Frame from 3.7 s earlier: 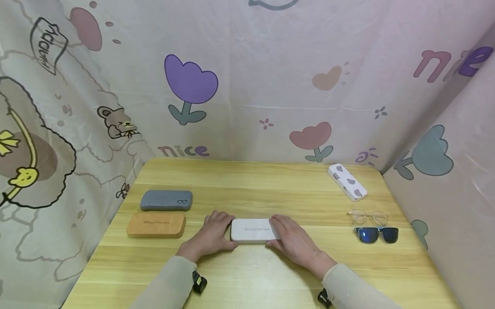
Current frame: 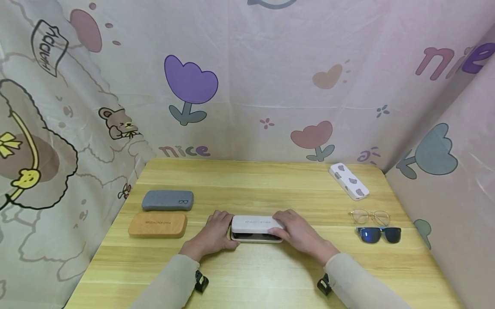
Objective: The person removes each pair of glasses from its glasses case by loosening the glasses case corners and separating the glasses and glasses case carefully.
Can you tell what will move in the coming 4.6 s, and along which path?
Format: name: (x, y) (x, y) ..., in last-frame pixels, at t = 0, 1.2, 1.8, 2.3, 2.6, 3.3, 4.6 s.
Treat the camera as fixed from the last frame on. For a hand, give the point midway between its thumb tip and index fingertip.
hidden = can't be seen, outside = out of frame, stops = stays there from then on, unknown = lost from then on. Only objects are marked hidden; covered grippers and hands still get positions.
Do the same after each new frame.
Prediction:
right hand: (266, 226) (271, 214) (270, 207) (256, 229) stops

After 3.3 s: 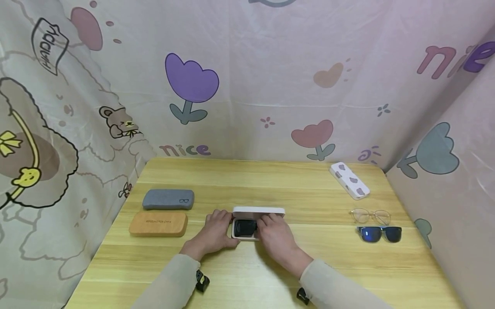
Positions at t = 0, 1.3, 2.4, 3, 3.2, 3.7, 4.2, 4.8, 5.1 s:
black sunglasses: (256, 227) (255, 229) (278, 233) (307, 224) (317, 217) (327, 213) stops
right hand: (255, 229) (255, 230) (278, 235) (308, 226) (317, 219) (328, 213) (330, 212) (329, 212) (326, 210)

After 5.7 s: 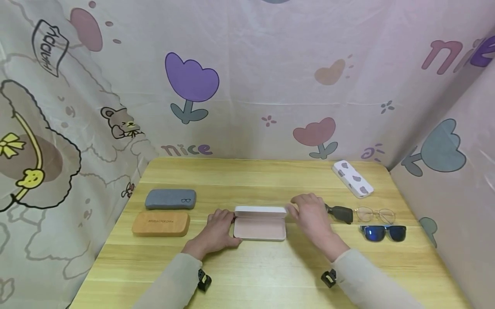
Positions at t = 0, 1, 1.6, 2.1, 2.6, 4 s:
right hand: (286, 206) (275, 215) (276, 220) (276, 221) (276, 226) (274, 238)

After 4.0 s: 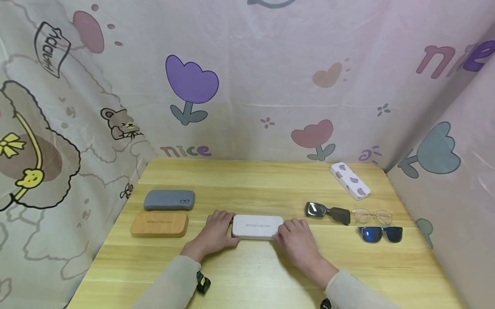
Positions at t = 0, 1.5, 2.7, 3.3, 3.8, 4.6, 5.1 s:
plain white glasses case: (258, 227) (254, 221) (222, 203) (219, 201) stops
left hand: (233, 230) (246, 236) (212, 213) (216, 211) (216, 212) (221, 210) (221, 210)
right hand: (273, 239) (262, 239) (229, 220) (226, 217) (224, 218) (270, 208) (330, 183)

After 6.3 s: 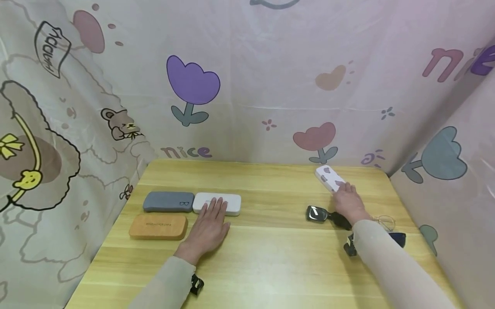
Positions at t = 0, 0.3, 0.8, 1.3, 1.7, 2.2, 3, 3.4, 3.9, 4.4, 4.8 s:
white glasses case with purple bear pattern: (333, 181) (322, 182) (296, 186) (280, 195) (272, 208) (266, 221) (260, 239) (260, 242) stops
right hand: (338, 191) (327, 190) (303, 191) (290, 201) (282, 213) (278, 225) (270, 247) stops

